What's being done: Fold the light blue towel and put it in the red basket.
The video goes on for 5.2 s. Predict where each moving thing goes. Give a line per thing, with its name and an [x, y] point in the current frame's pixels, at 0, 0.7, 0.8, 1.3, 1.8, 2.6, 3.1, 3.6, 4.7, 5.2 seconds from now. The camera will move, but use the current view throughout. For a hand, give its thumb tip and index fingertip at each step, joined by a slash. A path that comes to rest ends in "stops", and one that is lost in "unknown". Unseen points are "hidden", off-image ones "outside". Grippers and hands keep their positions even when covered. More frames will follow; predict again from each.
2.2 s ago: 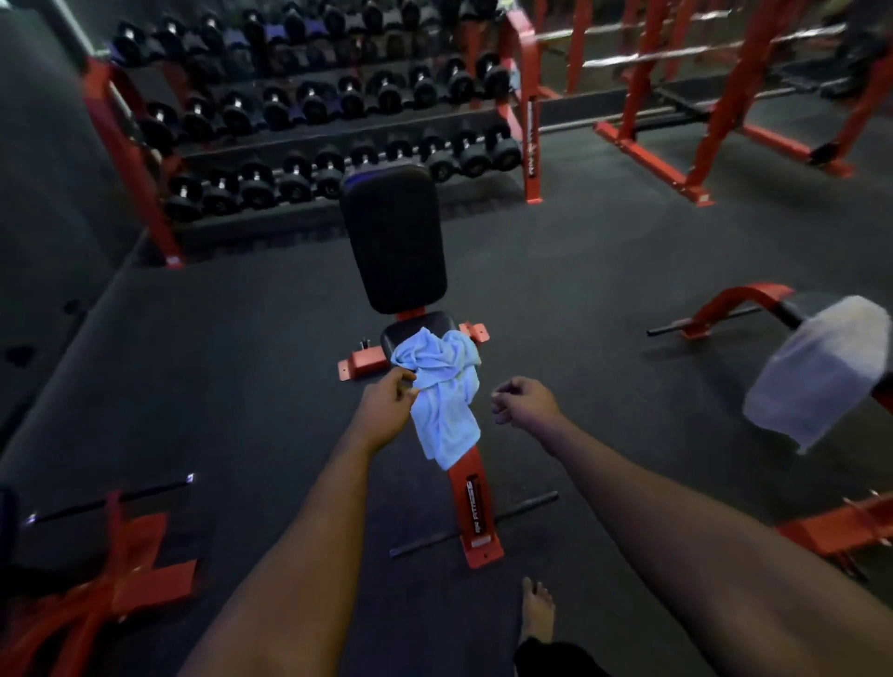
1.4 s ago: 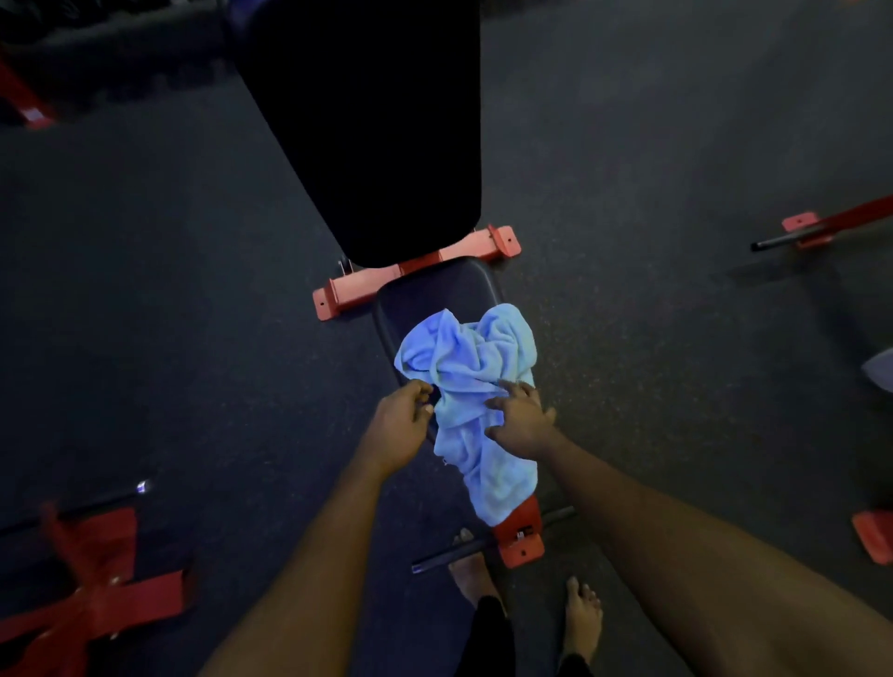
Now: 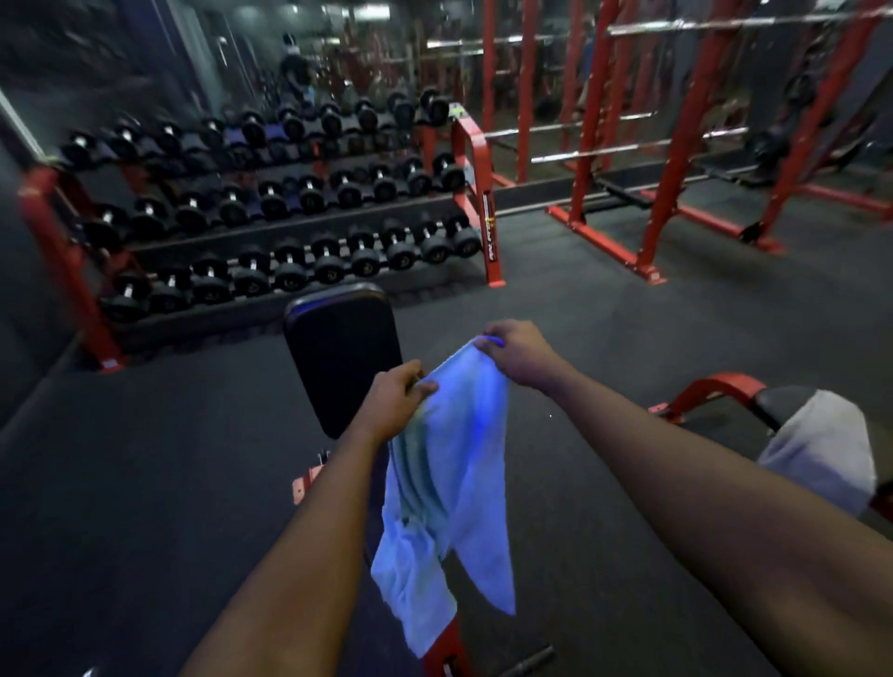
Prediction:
light blue towel: [446, 482] [421, 444] [417, 463] [420, 419] [389, 445] [388, 420] [429, 374] [400, 455] [409, 461] [360, 444]
left hand: [432, 385]/[418, 393] [395, 333]/[390, 342] [392, 347]/[395, 355] [365, 328]/[369, 336] [361, 360]/[371, 353] [328, 342]/[330, 343] [281, 379]/[293, 385] [367, 337]/[350, 352] [370, 314]/[374, 304] [325, 256]/[329, 254]
right hand: [480, 342]/[492, 355] [448, 282]/[458, 293] [439, 269]/[450, 282] [470, 253]/[470, 261] [438, 247]/[440, 257] [404, 258]/[415, 268] [535, 191]/[526, 202] [439, 353]/[451, 349] [371, 322]/[401, 336] [388, 412]/[397, 406]

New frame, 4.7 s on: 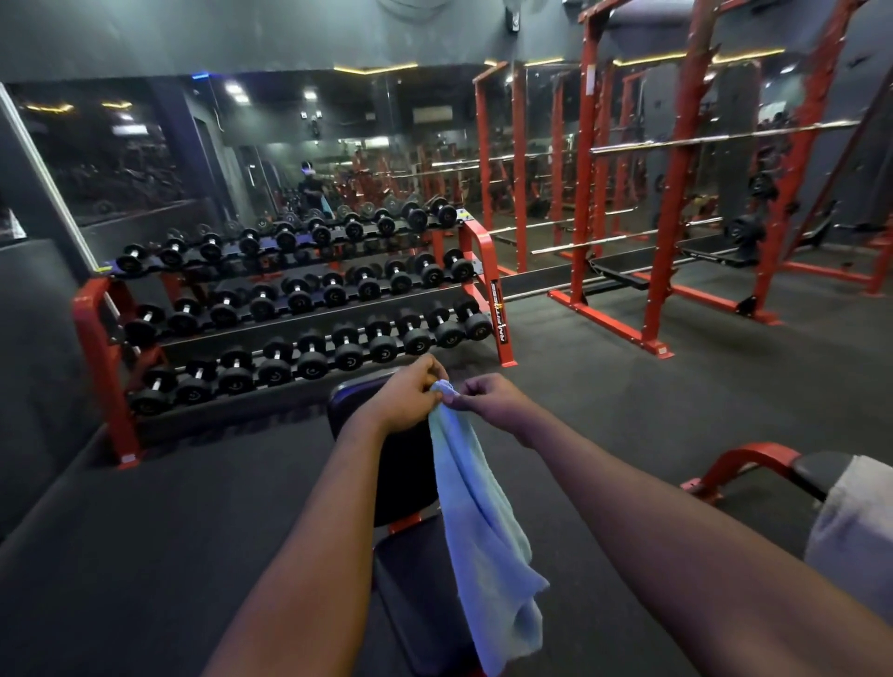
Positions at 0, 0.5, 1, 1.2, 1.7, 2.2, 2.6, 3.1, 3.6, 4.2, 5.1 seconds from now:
light blue towel: [486, 530] [435, 515] [429, 492] [435, 505] [449, 499] [432, 476] [428, 478] [465, 538] [457, 488] [462, 488] [463, 611]
left hand: [440, 392]/[443, 383] [403, 343]/[406, 342] [278, 366]/[279, 363] [281, 399]/[281, 396] [295, 375]/[296, 376] [276, 349]/[273, 348] [249, 369]/[244, 367] [358, 405]/[341, 395] [422, 392]/[419, 356] [376, 406]/[385, 401] [398, 605]/[402, 613]
right hand: [441, 399]/[470, 410] [459, 483]/[464, 478] [544, 459]/[561, 452] [579, 412]/[586, 406] [586, 390]/[583, 387] [593, 412]/[583, 405] [586, 382]/[592, 391] [510, 390]/[523, 380] [462, 392]/[456, 372] [510, 378]/[506, 368] [513, 548]/[512, 560]

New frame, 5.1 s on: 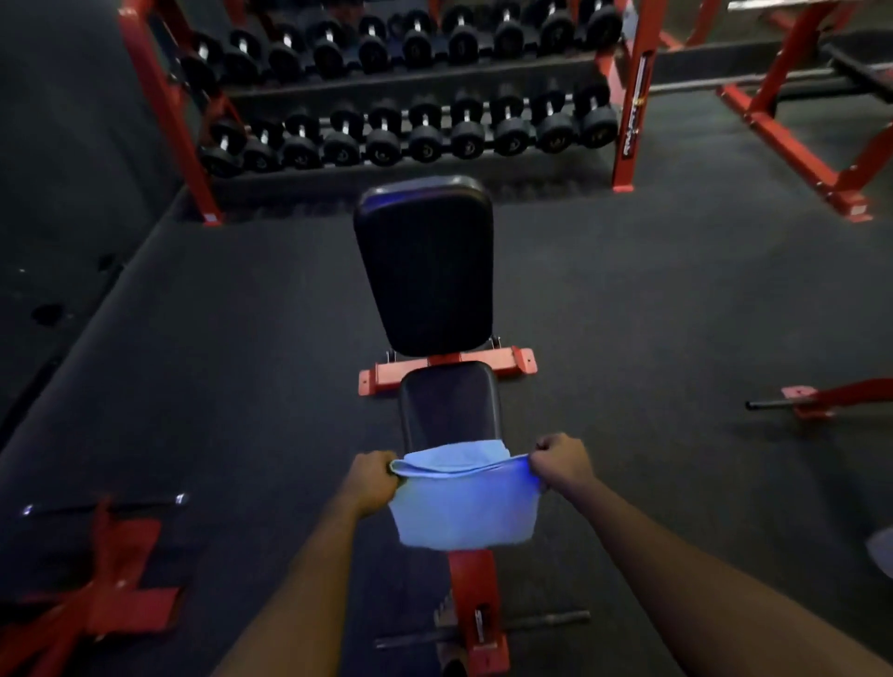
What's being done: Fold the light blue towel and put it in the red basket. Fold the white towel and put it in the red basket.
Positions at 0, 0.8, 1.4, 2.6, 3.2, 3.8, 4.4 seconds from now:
light blue towel: [465, 498] [465, 480] [750, 637] hidden hidden hidden hidden
left hand: [392, 477]/[394, 486] [430, 452]/[430, 452] [694, 538]/[692, 529] unknown
right hand: [542, 462]/[536, 473] [501, 465]/[510, 471] outside unknown

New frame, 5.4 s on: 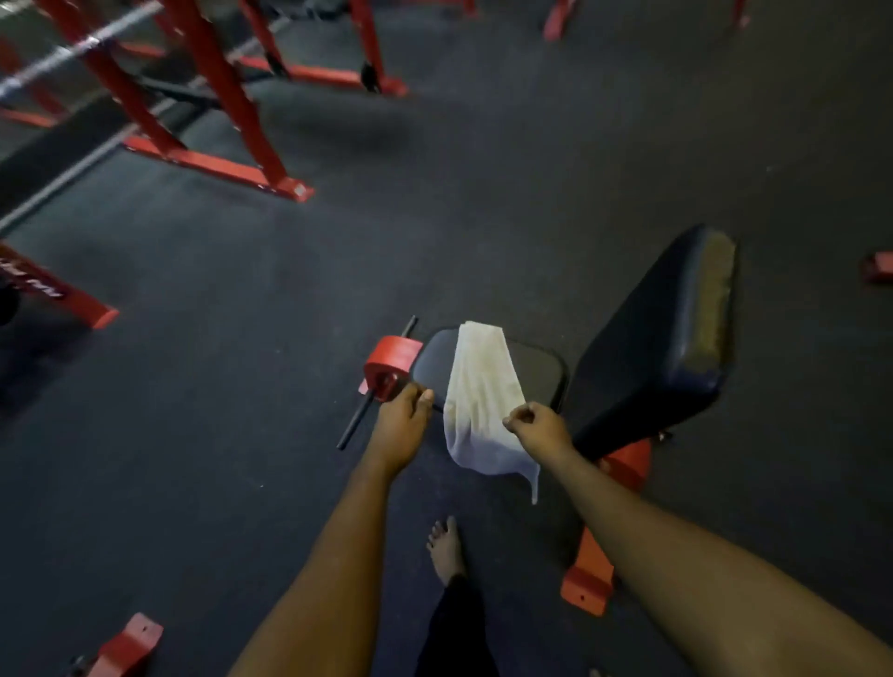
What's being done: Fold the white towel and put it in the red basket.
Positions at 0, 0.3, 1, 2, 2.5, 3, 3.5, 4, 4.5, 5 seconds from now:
white towel: [486, 402] [488, 397] [480, 405] [411, 369] [412, 365] [358, 360] [365, 349] [400, 329] [362, 345] [395, 326]
left hand: [428, 393]/[433, 407] [443, 373]/[440, 387] [468, 363]/[505, 340] [372, 332]/[390, 277] [298, 353]/[299, 341] [183, 242]/[136, 275] [157, 244]/[148, 264] [213, 281]/[191, 306] [191, 267]/[184, 269] [108, 261]/[83, 299]
right hand: [503, 421]/[509, 421] [506, 420]/[527, 412] [477, 358]/[488, 360] [405, 265]/[407, 267] [366, 182]/[326, 170] [214, 308]/[220, 297] [238, 245]/[222, 149] [341, 31]/[320, 22] [277, 126]/[250, 138] [405, 204]/[473, 172]

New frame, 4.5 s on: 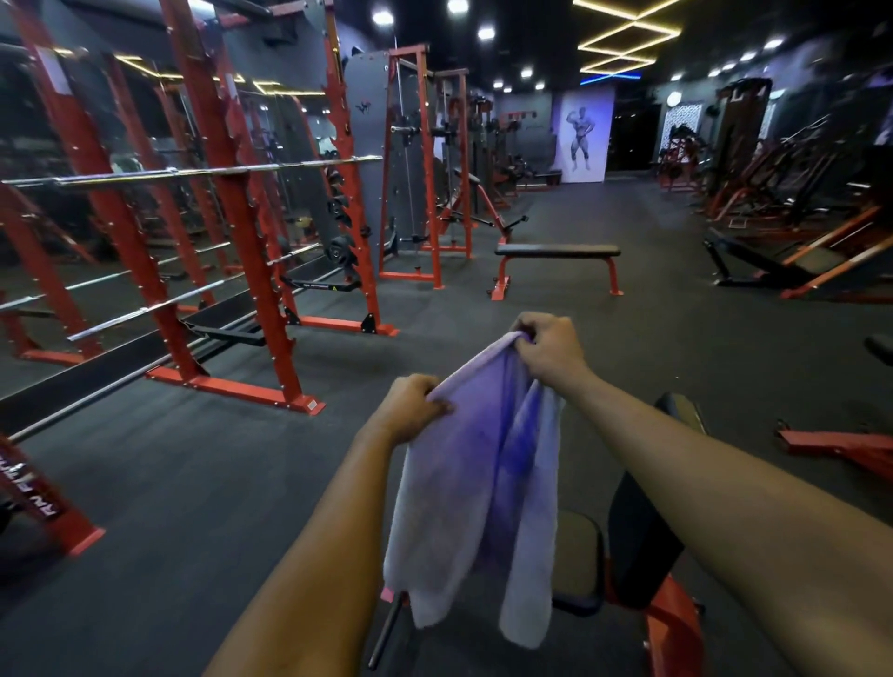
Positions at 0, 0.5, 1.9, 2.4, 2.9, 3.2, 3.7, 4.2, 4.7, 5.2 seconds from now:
white towel: [479, 482] [493, 470] [469, 495] [460, 536] [450, 510] [427, 426] [450, 484] [458, 498] [461, 459] [469, 544]
left hand: [449, 405]/[442, 407] [379, 410]/[362, 433] [455, 402]/[454, 395] [449, 408]/[451, 398] [410, 362]/[426, 354] [312, 314]/[332, 309] [307, 376]/[319, 367] [323, 375]/[326, 346] [344, 375]/[337, 372] [440, 389]/[439, 397]
right hand: [522, 340]/[510, 344] [551, 373]/[577, 359] [463, 418]/[474, 412] [459, 419]/[469, 421] [458, 468]/[489, 459] [548, 471]/[548, 462] [580, 400]/[581, 398] [586, 396]/[587, 388] [563, 366]/[583, 358] [444, 412]/[453, 398]

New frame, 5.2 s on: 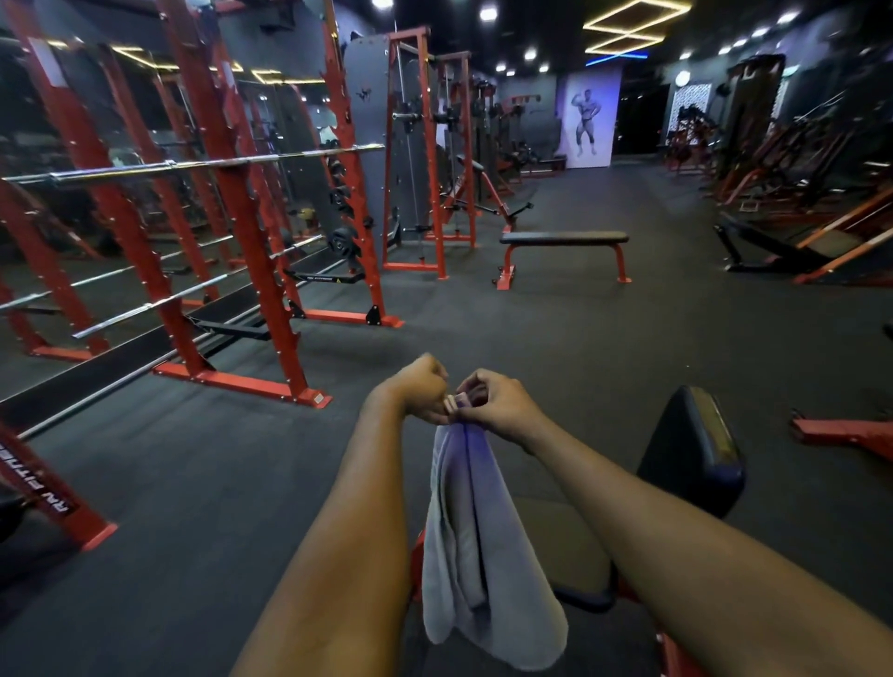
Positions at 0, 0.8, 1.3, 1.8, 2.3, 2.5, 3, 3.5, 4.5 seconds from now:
white towel: [481, 551] [492, 489] [532, 409] [531, 487] [529, 521] [525, 521] [550, 469] [691, 573] hidden
left hand: [449, 389]/[448, 397] [430, 416]/[430, 417] [482, 366]/[483, 373] [485, 497]/[493, 505] [504, 490]/[482, 490] [505, 497]/[494, 498] [527, 438]/[522, 438] [655, 491]/[652, 483] unknown
right hand: [454, 413]/[462, 398] [538, 378]/[530, 373] [593, 384]/[583, 382] [589, 516]/[583, 522] [558, 508]/[578, 513] [546, 516]/[567, 527] [578, 475]/[587, 482] [759, 608]/[778, 630] unknown

